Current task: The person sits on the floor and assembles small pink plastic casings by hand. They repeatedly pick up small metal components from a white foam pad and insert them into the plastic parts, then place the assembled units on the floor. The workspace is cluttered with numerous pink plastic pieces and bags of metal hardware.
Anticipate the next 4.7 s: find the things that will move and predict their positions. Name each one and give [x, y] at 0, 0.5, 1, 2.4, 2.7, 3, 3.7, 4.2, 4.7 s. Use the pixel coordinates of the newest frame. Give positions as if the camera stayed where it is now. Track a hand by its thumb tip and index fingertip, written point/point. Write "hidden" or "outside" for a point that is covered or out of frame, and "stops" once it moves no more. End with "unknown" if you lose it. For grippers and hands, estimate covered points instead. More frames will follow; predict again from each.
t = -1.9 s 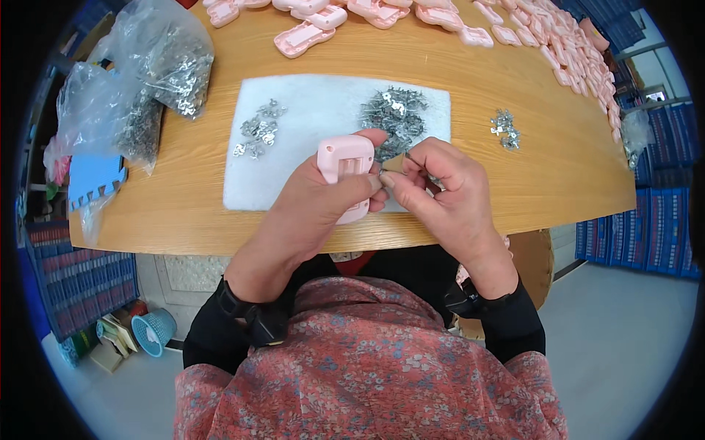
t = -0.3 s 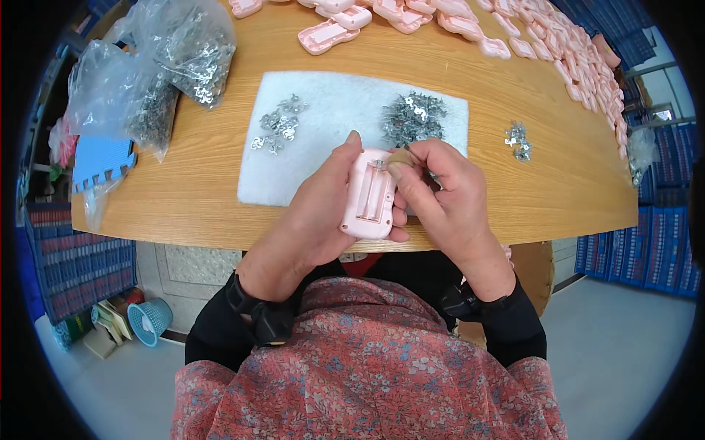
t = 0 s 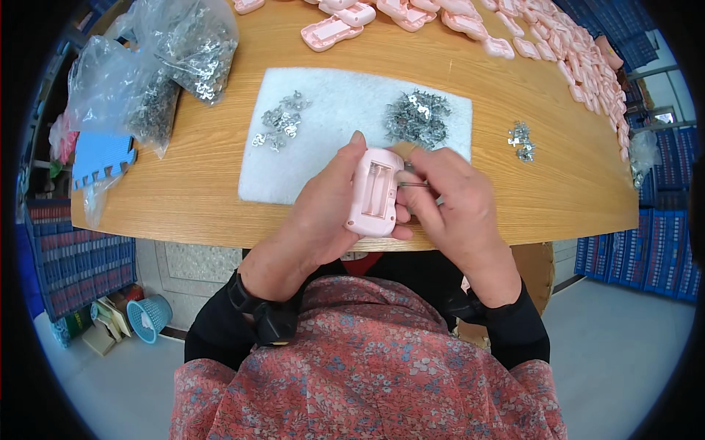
pink plastic casing: [376, 192] [393, 208] [376, 194] [370, 184] [401, 165] [435, 216] [330, 234] [301, 203] [306, 189]
thin metal pick tool: [416, 185] [451, 164] [457, 171] [403, 223] [405, 202] [407, 182] [410, 148] [402, 126] [385, 139]
left hand: [356, 137]/[407, 158] [374, 161]/[393, 156] [378, 174]/[401, 166] [384, 161]/[402, 153] [381, 151]/[392, 128] [391, 199]/[398, 160] [319, 207]/[367, 197] [286, 166]/[331, 158] [325, 185]/[334, 148]
right hand: [409, 185]/[408, 160] [410, 179]/[405, 172] [415, 183]/[413, 163] [384, 223]/[392, 191] [382, 222]/[399, 164] [465, 219]/[451, 205] [409, 156]/[409, 146] [393, 140]/[399, 130] [382, 149]/[383, 138]

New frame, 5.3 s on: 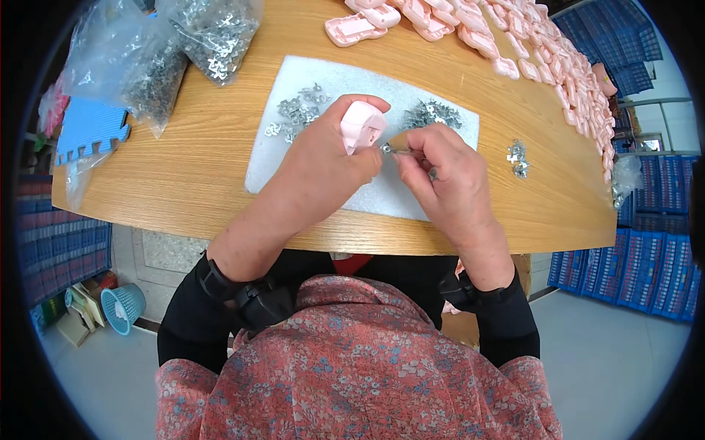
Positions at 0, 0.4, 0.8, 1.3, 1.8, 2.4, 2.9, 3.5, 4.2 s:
pink plastic casing: [360, 132] [352, 129] [357, 144] [361, 190] [367, 198] [381, 204] [356, 198] [343, 210] [277, 215]
thin metal pick tool: [409, 154] [410, 145] [426, 153] [430, 167] [393, 174] [425, 166] [439, 183] [460, 162] [334, 114]
small metal battery contact: [387, 148] [381, 145] [390, 162] [384, 166] [376, 174] hidden hidden hidden hidden
left hand: [373, 158]/[383, 113] [379, 149]/[377, 110] [386, 160]/[386, 121] [342, 134]/[396, 156] [350, 142]/[396, 163] [376, 184]/[387, 156] [363, 170]/[399, 177] [354, 170]/[397, 180] [252, 182]/[308, 167]
right hand: [401, 157]/[409, 148] [411, 155]/[420, 146] [398, 166]/[406, 165] [399, 174]/[401, 159] [390, 184]/[396, 173] [395, 180]/[395, 174] [405, 184]/[404, 161] [423, 171]/[423, 166] [325, 123]/[332, 114]

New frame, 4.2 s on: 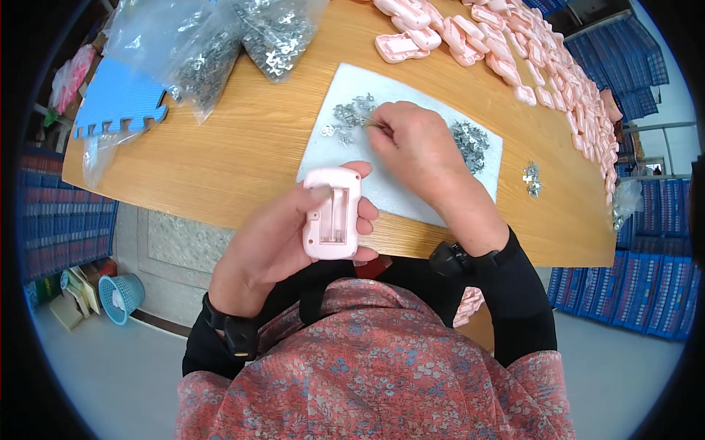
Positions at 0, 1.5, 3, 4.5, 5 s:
pink plastic casing: [332, 213] [397, 224] [420, 243] hidden hidden
pink plastic casing: [401, 47] [401, 47] [401, 47] [381, 36] [426, 64]
thin metal pick tool: [381, 125] [450, 180] [482, 215] [543, 260] [537, 188]
left hand: [316, 179]/[360, 171] [400, 203]/[408, 176] [432, 207]/[463, 217] [406, 53]/[391, 35] [440, 46]/[453, 71]
right hand: [373, 132]/[379, 125] [418, 197]/[416, 193] [459, 233]/[444, 216] [538, 253]/[540, 249] [533, 190]/[535, 184]

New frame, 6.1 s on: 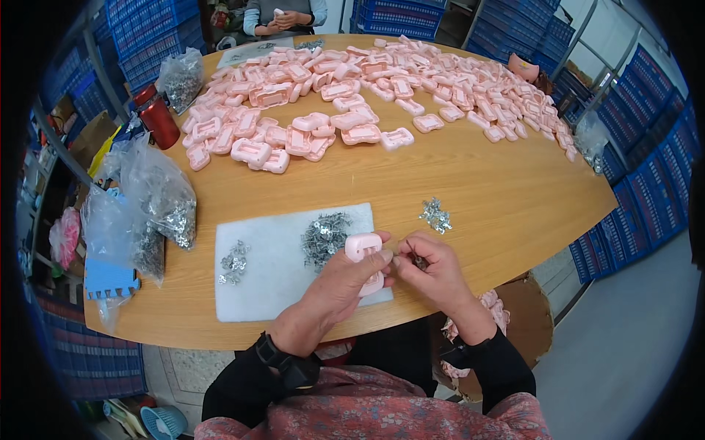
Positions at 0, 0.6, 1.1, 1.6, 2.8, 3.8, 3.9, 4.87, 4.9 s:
pink plastic casing: [366, 262] [354, 272] [352, 272] [328, 300] [326, 317] [326, 310] [327, 310] [331, 318] [331, 319]
thin metal pick tool: [414, 254] [400, 258] [398, 261] [397, 262] [389, 301] [367, 286] [366, 285] [377, 291] [376, 284]
small metal battery contact: hidden hidden [381, 278] [366, 278] [362, 313] [342, 290] [343, 291] [345, 298] [345, 299]
left hand: [387, 251]/[388, 239] [385, 280]/[384, 263] [373, 278]/[377, 261] [318, 255]/[364, 268] [339, 286]/[368, 289] [327, 282]/[355, 276] [330, 282]/[356, 276] stops
right hand: [397, 262]/[400, 257] [387, 278]/[383, 278] [385, 276]/[391, 280] [377, 276]/[380, 276] [374, 309]/[371, 300] [353, 293]/[360, 287] [356, 294]/[362, 289] [352, 299]/[357, 293] [352, 299]/[357, 295]

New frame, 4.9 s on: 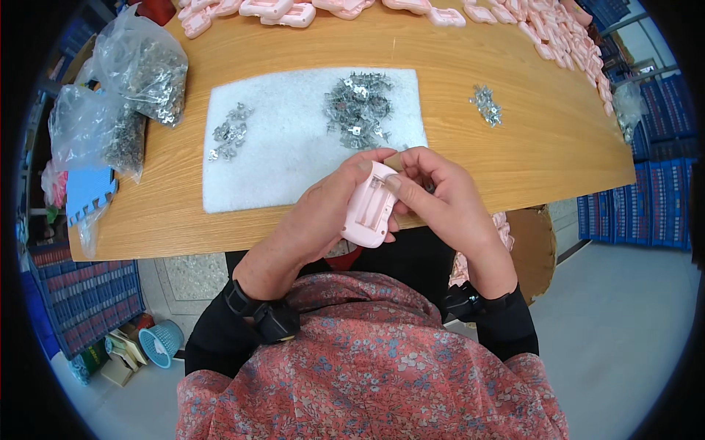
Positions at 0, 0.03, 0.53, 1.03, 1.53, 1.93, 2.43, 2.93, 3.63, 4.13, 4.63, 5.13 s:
pink plastic casing: [371, 205] [372, 205] [385, 212] [350, 190] [326, 180] [373, 165] [338, 228] [318, 197] [319, 187] [331, 162] [336, 153] [335, 181]
thin metal pick tool: [422, 176] [422, 167] [433, 162] [450, 159] [448, 170] [446, 178] [443, 188] [401, 135] [405, 135] [418, 141] [401, 142] [391, 149]
small metal battery contact: hidden hidden hidden hidden hidden hidden hidden hidden [388, 142] [376, 145] [368, 159] [349, 152]
left hand: [364, 159]/[391, 160] [365, 159]/[393, 161] [383, 198]/[397, 171] [361, 167]/[381, 155] [341, 146]/[367, 147] [345, 159]/[359, 136] [343, 191]/[374, 197] [323, 162]/[351, 161] [332, 162]/[349, 146] [361, 155]/[349, 116] [364, 167]/[355, 118] [306, 123]/[365, 135]
right hand: [389, 183]/[393, 177] [390, 183]/[394, 178] [399, 185]/[401, 176] [412, 165]/[405, 153] [366, 200]/[363, 180] [386, 208]/[393, 183] [406, 187]/[410, 177] [396, 145]/[402, 137] [403, 143]/[402, 131] [387, 152]/[398, 145] [382, 163]/[392, 164] [362, 159]/[365, 148]

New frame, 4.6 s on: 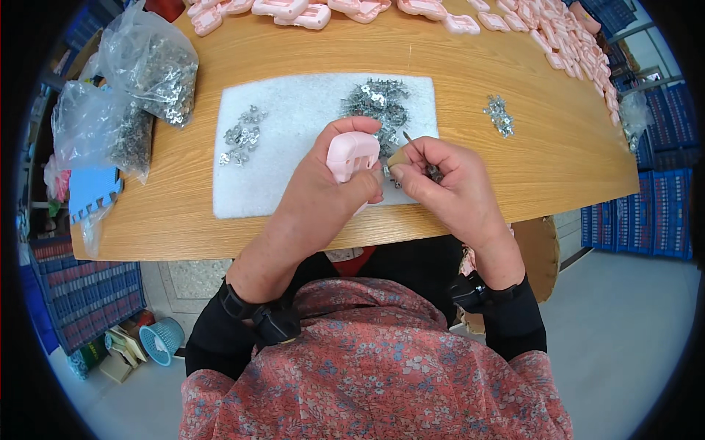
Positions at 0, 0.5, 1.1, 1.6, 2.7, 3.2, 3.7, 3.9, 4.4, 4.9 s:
pink plastic casing: [354, 163] [352, 191] [356, 194] [372, 213] [316, 202] [266, 241] [238, 209] [242, 177] [263, 172] [287, 182]
thin metal pick tool: [420, 154] [412, 162] [415, 160] [421, 154] [413, 149] [294, 115] [283, 95] [294, 124] [325, 127] [318, 135]
small metal battery contact: [386, 169] [368, 163] hidden hidden hidden hidden hidden hidden hidden hidden
small metal battery contact: hidden hidden hidden hidden hidden hidden [273, 120] [270, 141] [301, 162] [295, 152]
left hand: [383, 178]/[374, 126] [324, 131]/[384, 145] [331, 136]/[382, 152] [360, 193]/[375, 164] [317, 168]/[367, 167] [251, 216]/[275, 186] [236, 196]/[256, 160] [243, 159]/[255, 129] [285, 167]/[277, 127] [255, 146]/[303, 134]
right hand: [400, 175]/[410, 175] [382, 170]/[385, 159] [388, 166]/[387, 148] [386, 181]/[388, 176] [371, 172]/[371, 165] [294, 129]/[294, 117] [281, 117]/[290, 110] [281, 140]/[285, 128] [307, 162]/[317, 161] [309, 153]/[318, 151]

